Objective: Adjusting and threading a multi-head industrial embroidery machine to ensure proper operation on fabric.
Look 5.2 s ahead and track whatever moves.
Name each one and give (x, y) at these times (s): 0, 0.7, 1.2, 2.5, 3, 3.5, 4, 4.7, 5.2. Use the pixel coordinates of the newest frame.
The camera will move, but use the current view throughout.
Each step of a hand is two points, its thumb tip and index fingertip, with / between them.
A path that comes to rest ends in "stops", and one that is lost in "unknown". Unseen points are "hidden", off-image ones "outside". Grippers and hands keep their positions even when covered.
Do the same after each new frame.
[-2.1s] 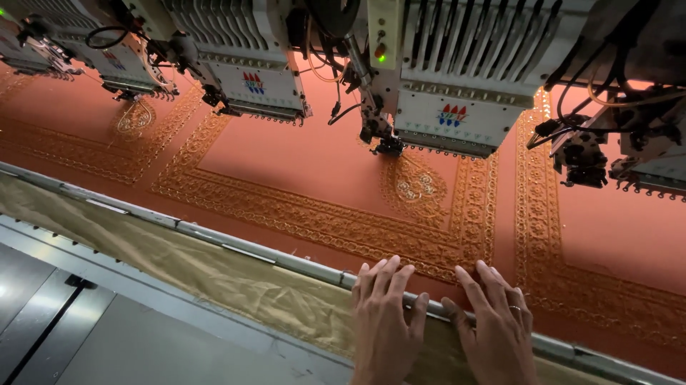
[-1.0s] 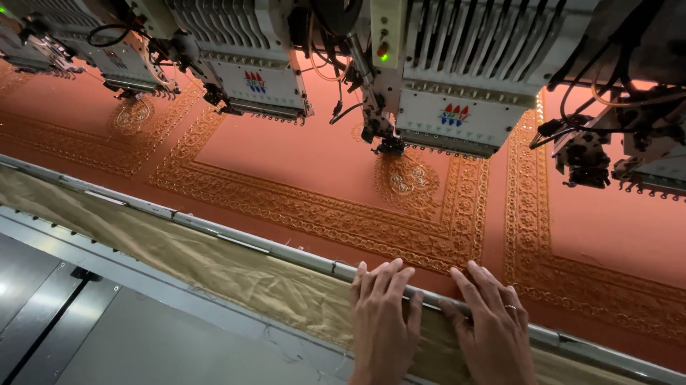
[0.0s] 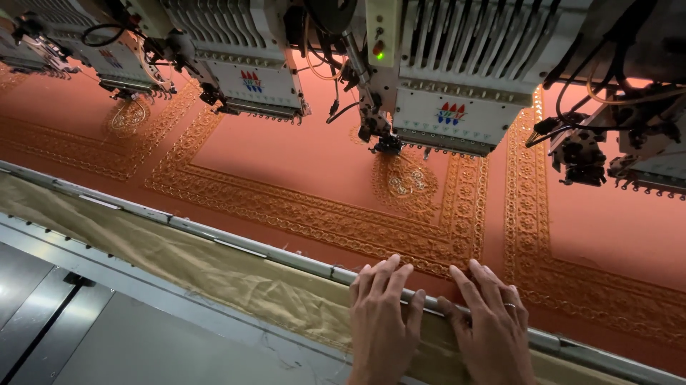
left hand: (423, 290)/(411, 266) (420, 290)/(413, 269) (418, 290)/(411, 270) (413, 288)/(412, 279) (416, 293)/(414, 276) (419, 290)/(410, 268) (413, 290)/(406, 269) (415, 287)/(398, 255) (423, 292)/(405, 265)
right hand: (443, 303)/(453, 268) (440, 304)/(451, 268) (439, 305)/(450, 266) (443, 304)/(452, 269) (441, 303)/(451, 269) (443, 302)/(453, 267) (444, 304)/(453, 269) (449, 299)/(462, 264) (447, 298)/(466, 263)

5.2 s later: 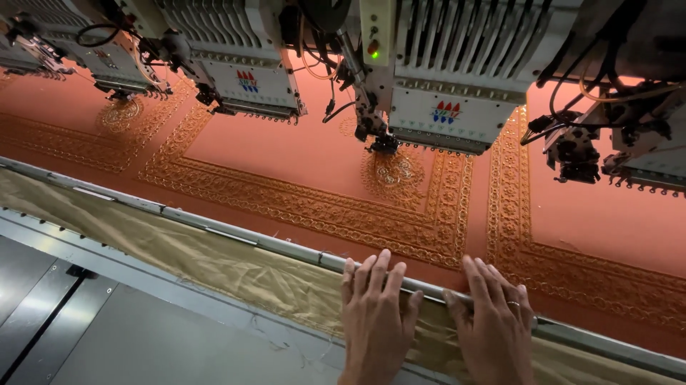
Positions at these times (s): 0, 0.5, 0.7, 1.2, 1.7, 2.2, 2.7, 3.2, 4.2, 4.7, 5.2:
left hand: (423, 289)/(404, 262) (419, 250)/(408, 254) (430, 228)/(412, 231) (415, 213)/(410, 207) (409, 224)/(411, 203) (411, 208)/(407, 199) (417, 175)/(418, 170) (392, 169)/(396, 163) (406, 207)/(412, 207) (421, 211)/(425, 210) (430, 230)/(436, 224)
right hand: (447, 295)/(465, 259) (443, 261)/(456, 267) (439, 236)/(446, 236) (422, 236)/(437, 209) (416, 235)/(425, 209) (425, 235)/(427, 233) (428, 237)/(429, 227) (431, 233)/(433, 226) (560, 224)/(565, 227) (591, 231)/(592, 237) (572, 249)/(570, 254)

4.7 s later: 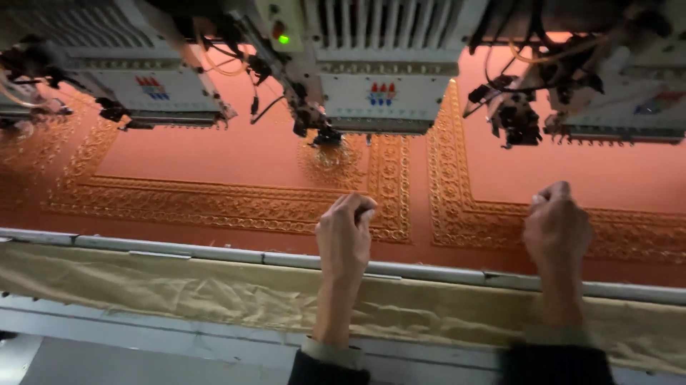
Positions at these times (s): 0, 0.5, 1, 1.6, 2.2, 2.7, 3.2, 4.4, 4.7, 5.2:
left hand: (372, 209)/(375, 208) (384, 227)/(389, 220) (432, 243)/(423, 246) (415, 237)/(420, 238) (421, 247)/(401, 270) (370, 220)/(360, 223) (366, 207)/(366, 215) outside outside outside/(230, 345)
right hand: (539, 196)/(541, 202) (525, 221)/(524, 226) (470, 234)/(469, 229) (452, 233)/(454, 230) (418, 243)/(418, 227) (380, 243)/(375, 210) (388, 229)/(388, 211) outside outside/(519, 356) (425, 353)/(490, 275)

